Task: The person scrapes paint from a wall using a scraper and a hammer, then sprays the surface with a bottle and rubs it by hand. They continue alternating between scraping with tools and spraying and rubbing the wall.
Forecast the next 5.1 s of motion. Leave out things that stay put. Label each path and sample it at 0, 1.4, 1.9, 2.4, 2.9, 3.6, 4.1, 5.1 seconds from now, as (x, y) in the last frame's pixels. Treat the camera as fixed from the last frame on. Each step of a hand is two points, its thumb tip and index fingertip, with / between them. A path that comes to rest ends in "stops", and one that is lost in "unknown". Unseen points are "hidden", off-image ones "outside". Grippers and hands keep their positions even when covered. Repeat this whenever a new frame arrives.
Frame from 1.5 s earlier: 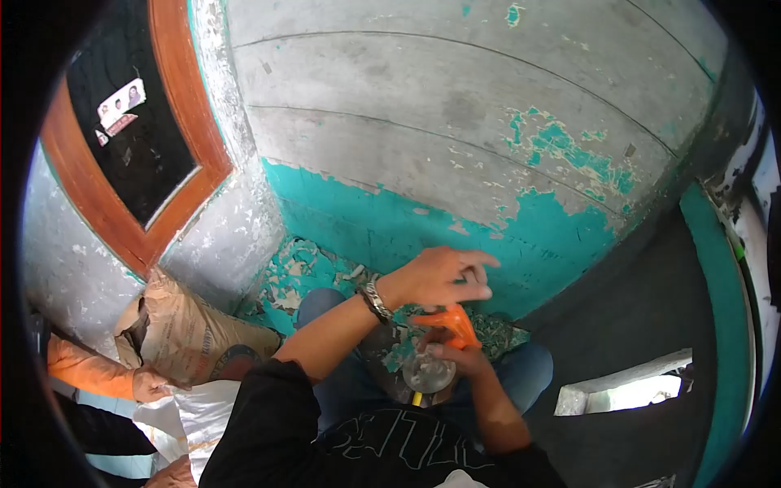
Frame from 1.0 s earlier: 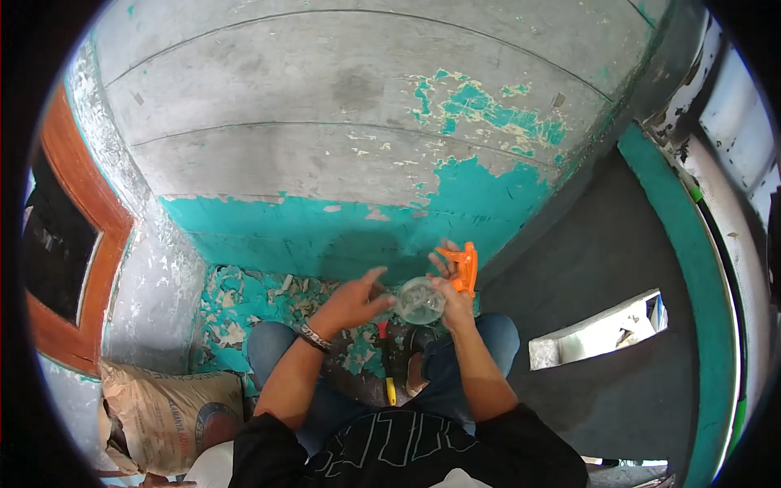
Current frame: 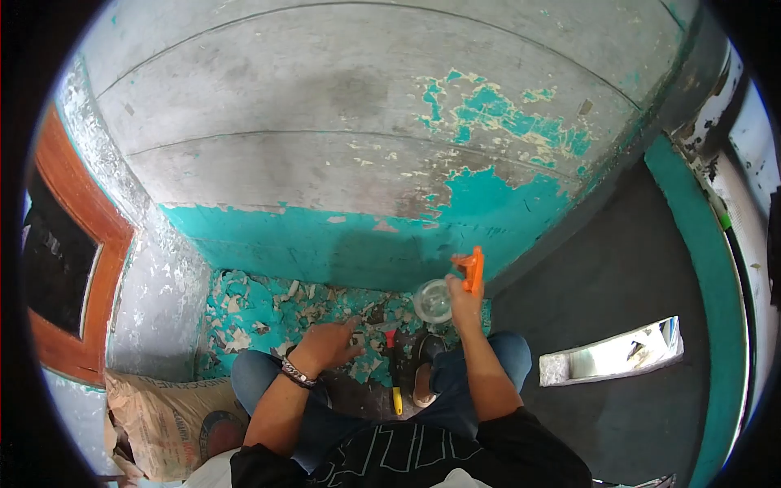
clear spray bottle with orange trigger: (445, 294) (486, 262) (480, 268) (470, 270) (470, 270) (487, 265) (527, 267) (440, 285)
left hand: (358, 352)/(354, 318) (470, 138)/(452, 77) (453, 154)/(455, 100) (432, 153)/(434, 96) (416, 152)/(414, 94) (510, 162)/(531, 108) (483, 207)/(506, 169) (367, 345)/(356, 319)
right hand: (443, 284)/(462, 253) (493, 251)/(511, 221) (475, 257)/(488, 225) (463, 262)/(475, 228) (468, 259)/(476, 234) (499, 241)/(502, 230) (544, 249)/(548, 241) (440, 249)/(445, 231)

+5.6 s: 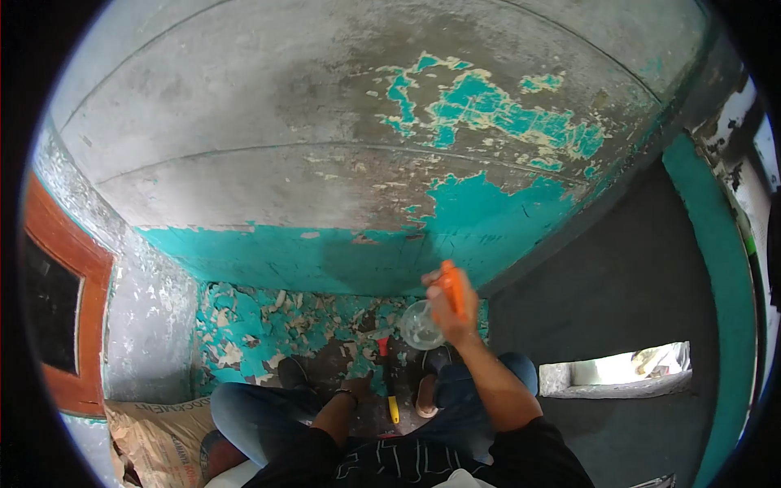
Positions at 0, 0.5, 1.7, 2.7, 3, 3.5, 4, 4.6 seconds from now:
clear spray bottle with orange trigger: (431, 316) (445, 314) (513, 280) (474, 320) (439, 318) (409, 354) (405, 361) (405, 364)
paint scraper with red, black and yellow handle: (387, 375) (387, 375) (384, 363) (354, 292) (305, 274) (319, 279) (353, 272) (409, 256)
left hand: (374, 392)/(369, 369) (392, 388)/(392, 374) (392, 365)/(388, 365) (331, 324)/(322, 310) (296, 308)/(287, 300) (308, 316)/(296, 301) (333, 305)/(324, 285) (371, 304)/(360, 284)
right hand: (431, 286)/(433, 276) (459, 281)/(462, 265) (550, 266)/(552, 258) (476, 283)/(483, 275) (441, 280)/(445, 272) (402, 332)/(413, 324) (405, 359)/(413, 349) (428, 216)/(414, 220)

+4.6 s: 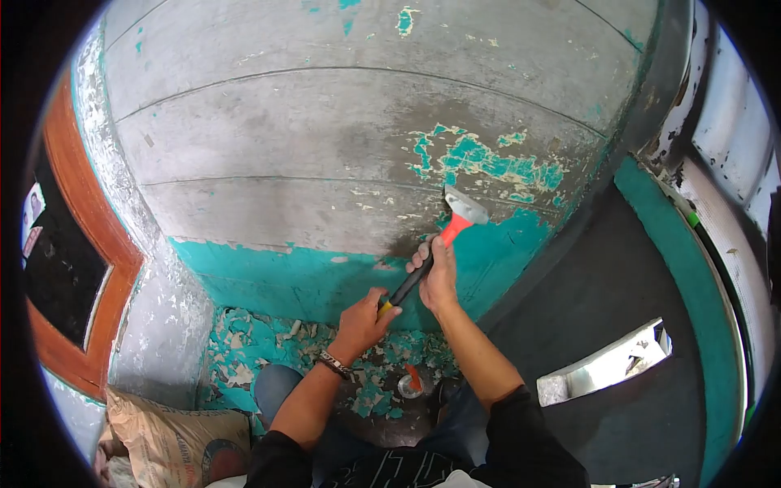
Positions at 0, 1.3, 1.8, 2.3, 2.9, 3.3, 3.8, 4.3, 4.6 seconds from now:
paint scraper with red, black and yellow handle: (423, 265) (448, 245) (459, 215) (448, 247) (416, 234) (505, 212) (421, 271) (406, 256) (446, 285)
left hand: (392, 306)/(384, 292) (426, 309)/(416, 310) (429, 288)/(419, 293) (401, 300)/(396, 286) (356, 292)/(358, 266) (463, 234)/(469, 211) (406, 335)/(400, 327) (417, 316)/(408, 301) (383, 314)/(366, 291)
right hand: (438, 234)/(427, 239) (456, 214)/(447, 226) (470, 180)/(459, 194) (475, 214)/(458, 214) (441, 206)/(428, 209) (543, 196)/(527, 194) (422, 309)/(415, 311) (412, 282)/(417, 288) (439, 311)/(442, 319)

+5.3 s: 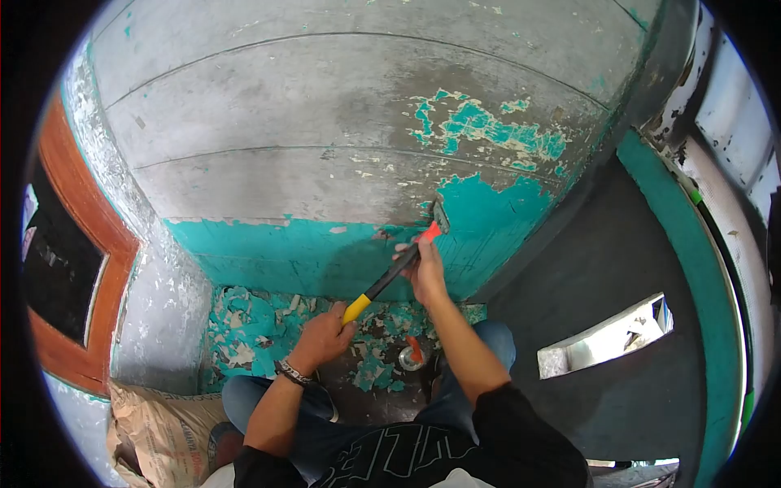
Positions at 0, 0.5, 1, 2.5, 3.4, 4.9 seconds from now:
paint scraper with red, black and yellow handle: (392, 273) (380, 254) (431, 230) (448, 252) (371, 242) (581, 140)
left hand: (355, 323)/(344, 314) (341, 291)/(333, 280) (385, 258)/(381, 249) (422, 285)/(409, 292) (323, 276)/(320, 262) (370, 287)/(362, 258)
right hand: (426, 232)/(414, 238) (416, 215)/(406, 227) (469, 202)/(456, 209) (483, 216)/(467, 220) (371, 234)/(391, 231) (552, 121)/(547, 127)

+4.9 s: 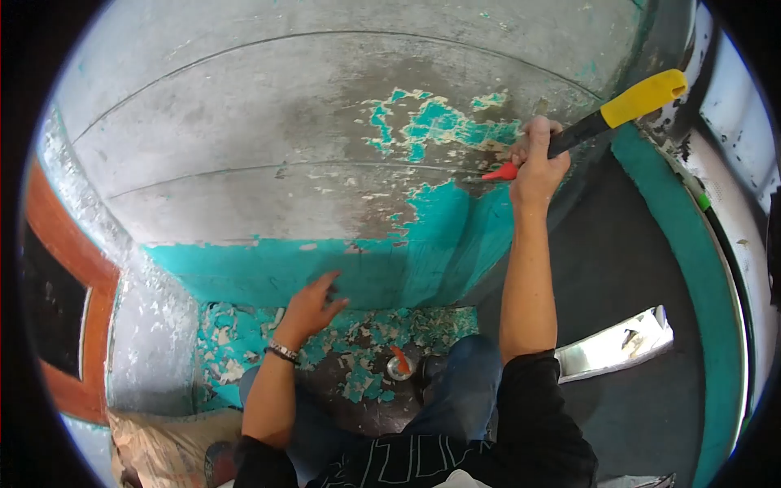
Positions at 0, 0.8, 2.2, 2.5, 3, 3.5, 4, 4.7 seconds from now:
paint scraper with red, black and yellow handle: (570, 138) (450, 160) (605, 163) (464, 149) (424, 211) (440, 219) (433, 237) (469, 220)
left hand: (342, 308)/(333, 277) (312, 333)/(308, 306) (324, 332)/(316, 303) (334, 324)/(329, 295) (371, 237)/(370, 214) (414, 235)/(401, 218) (384, 281)/(372, 260) (433, 237)/(425, 219)
right hand: (534, 117)/(529, 124) (442, 157)/(451, 163) (574, 138)/(567, 147) (451, 148)/(457, 148) (413, 211)/(420, 200) (433, 231)/(431, 214) (442, 223)/(448, 205) (507, 203)/(490, 201)

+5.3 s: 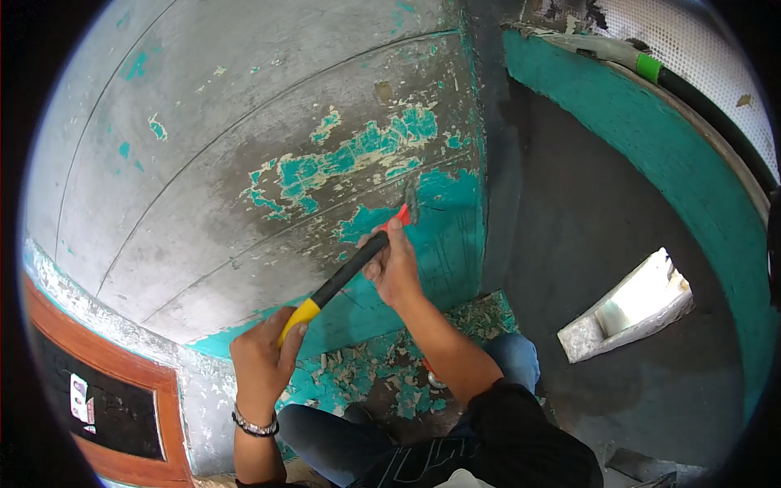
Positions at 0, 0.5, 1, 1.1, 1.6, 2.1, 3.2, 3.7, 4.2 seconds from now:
paint scraper with red, black and yellow handle: (351, 267) (363, 276) (360, 272) (362, 275) (350, 277) (364, 267) (373, 270) (376, 269) (382, 266)
left hand: (298, 326)/(291, 314) (317, 336)/(309, 323) (311, 330)/(303, 318) (316, 333)/(309, 323) (304, 332)/(295, 320) (325, 324)/(319, 297) (335, 327)/(329, 304) (341, 323)/(335, 301) (345, 318)/(340, 297)
right hand: (399, 218)/(376, 230) (407, 223)/(385, 239) (406, 218)/(383, 232) (407, 220)/(384, 235) (397, 221)/(375, 234) (408, 212)/(387, 224) (411, 215)/(391, 228) (421, 211)/(400, 225) (419, 211)/(399, 224)

